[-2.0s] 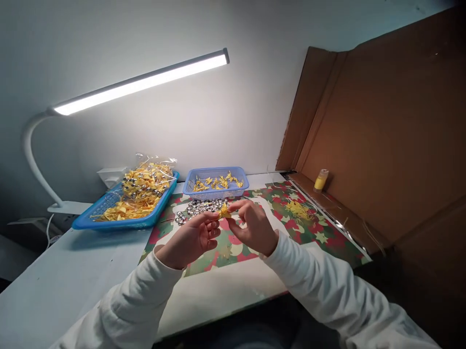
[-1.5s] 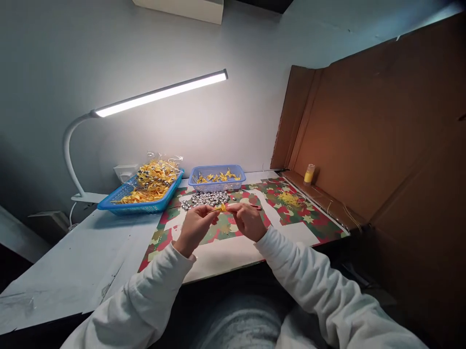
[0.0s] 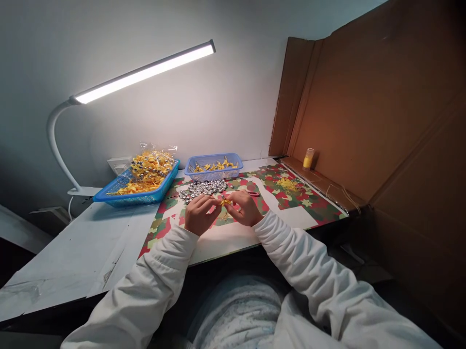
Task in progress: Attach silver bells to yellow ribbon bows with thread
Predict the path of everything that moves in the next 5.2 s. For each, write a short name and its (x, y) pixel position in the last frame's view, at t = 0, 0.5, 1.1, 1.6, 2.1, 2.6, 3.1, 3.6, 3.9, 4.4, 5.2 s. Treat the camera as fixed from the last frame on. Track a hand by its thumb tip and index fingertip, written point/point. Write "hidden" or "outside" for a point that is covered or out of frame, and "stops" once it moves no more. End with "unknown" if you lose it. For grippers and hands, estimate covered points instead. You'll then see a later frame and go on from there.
left hand: (222, 205)/(221, 208) (222, 200)/(215, 204) (220, 200)/(218, 200) (222, 201)/(218, 200) (218, 203)/(219, 201) (218, 200)/(219, 201) (217, 200)/(219, 201) (218, 204)/(220, 204) (219, 207)/(223, 207) (211, 208)/(222, 207) (223, 199)/(224, 204)
right hand: (225, 206)/(225, 205) (226, 196)/(228, 204) (218, 209)/(223, 210) (221, 206)/(224, 210) (231, 196)/(233, 200) (230, 204)/(227, 200) (229, 200)/(228, 202) (230, 195)/(228, 194) (234, 197)/(227, 200) (235, 197)/(233, 202) (228, 200)/(226, 205)

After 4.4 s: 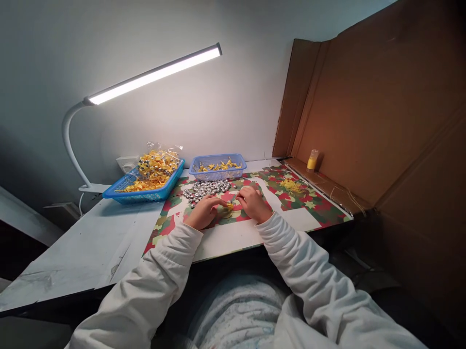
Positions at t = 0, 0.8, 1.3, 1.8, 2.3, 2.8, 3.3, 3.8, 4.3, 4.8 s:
left hand: (214, 207)/(225, 206) (226, 199)/(227, 203) (231, 197)/(235, 194) (237, 199)/(234, 201) (234, 194)/(233, 191) (235, 199)/(233, 202) (236, 198)/(235, 202) (233, 194)/(232, 201) stops
right hand: (238, 197)/(236, 201) (231, 199)/(229, 204) (234, 193)/(231, 196) (234, 192)/(231, 195) (234, 196)/(232, 198) (234, 193)/(235, 195) (229, 192)/(230, 195) (231, 198)/(234, 196) (229, 201)/(235, 200) (230, 195)/(236, 197)

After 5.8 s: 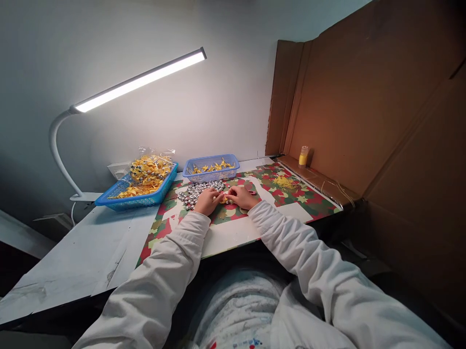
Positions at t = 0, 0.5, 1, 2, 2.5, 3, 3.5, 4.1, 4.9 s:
yellow ribbon bow: (226, 201) (225, 201) (226, 202) (226, 204) (227, 201) (227, 202) (222, 208) stops
left hand: (223, 194)/(221, 201) (222, 196)/(221, 202) (223, 199)/(222, 205) (222, 201)/(219, 210) (220, 197)/(217, 204) (221, 199)/(219, 204) (222, 198)/(220, 205) (226, 199)/(222, 202) (222, 205)/(219, 206)

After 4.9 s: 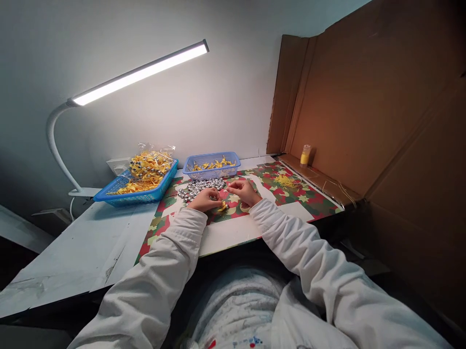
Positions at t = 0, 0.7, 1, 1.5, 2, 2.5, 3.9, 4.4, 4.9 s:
left hand: (222, 202)/(219, 204) (227, 199)/(223, 202) (224, 202)/(222, 204) (223, 203)/(220, 202) (220, 207)/(221, 207) (220, 204)/(222, 206) (225, 193)/(222, 196) (224, 190)/(222, 194) (222, 188)/(220, 191)
right hand: (225, 189)/(228, 191) (224, 189)/(227, 191) (227, 186)/(229, 188) (226, 186)/(227, 188) (230, 183)/(231, 186) (231, 182)/(231, 184) (222, 202)/(222, 202) stops

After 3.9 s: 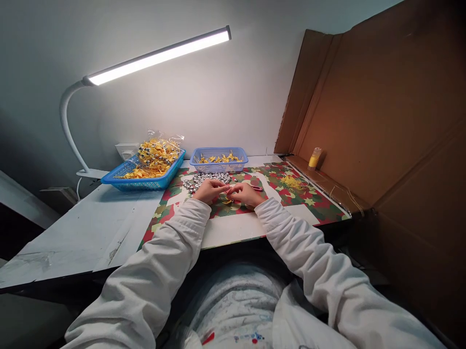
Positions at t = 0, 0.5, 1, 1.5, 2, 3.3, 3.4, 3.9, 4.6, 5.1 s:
yellow ribbon bow: (228, 202) (228, 202) (228, 202) (228, 202) (228, 202) (228, 202) (228, 202) (228, 202) (229, 199) (229, 187)
left hand: (230, 188)/(228, 191) (230, 185)/(227, 188) (229, 183)/(226, 186) (230, 183)/(228, 186) (227, 178)/(225, 180) (226, 178)/(223, 180) (226, 178)/(223, 180) (224, 177)/(222, 180) (216, 184)/(217, 180) (232, 190)/(230, 185)
right hand: (227, 197)/(227, 197) (228, 197)/(227, 198) (229, 194)/(228, 197) (229, 198)/(228, 199) (231, 198)/(230, 200) (237, 195)/(245, 194) (236, 195)/(245, 194) (238, 190)/(244, 192) (229, 197)/(229, 199) (234, 186)/(232, 188)

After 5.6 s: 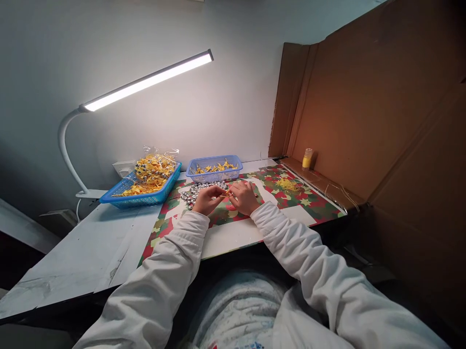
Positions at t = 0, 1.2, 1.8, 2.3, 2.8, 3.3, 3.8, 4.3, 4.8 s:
red-handled thread snips: hidden hidden (247, 188) (241, 189) (242, 186) (244, 182) (245, 181) (235, 185) (234, 186)
left hand: (228, 196)/(226, 195) (227, 193)/(222, 192) (225, 193)/(225, 188) (226, 195)/(226, 190) (230, 195)/(226, 189) (230, 196)/(230, 183) (224, 191)/(220, 184) (227, 189)/(220, 185) (227, 191)/(222, 189)
right hand: (229, 195)/(230, 197) (231, 190)/(234, 195) (243, 190)/(245, 189) (240, 193)/(242, 195) unknown

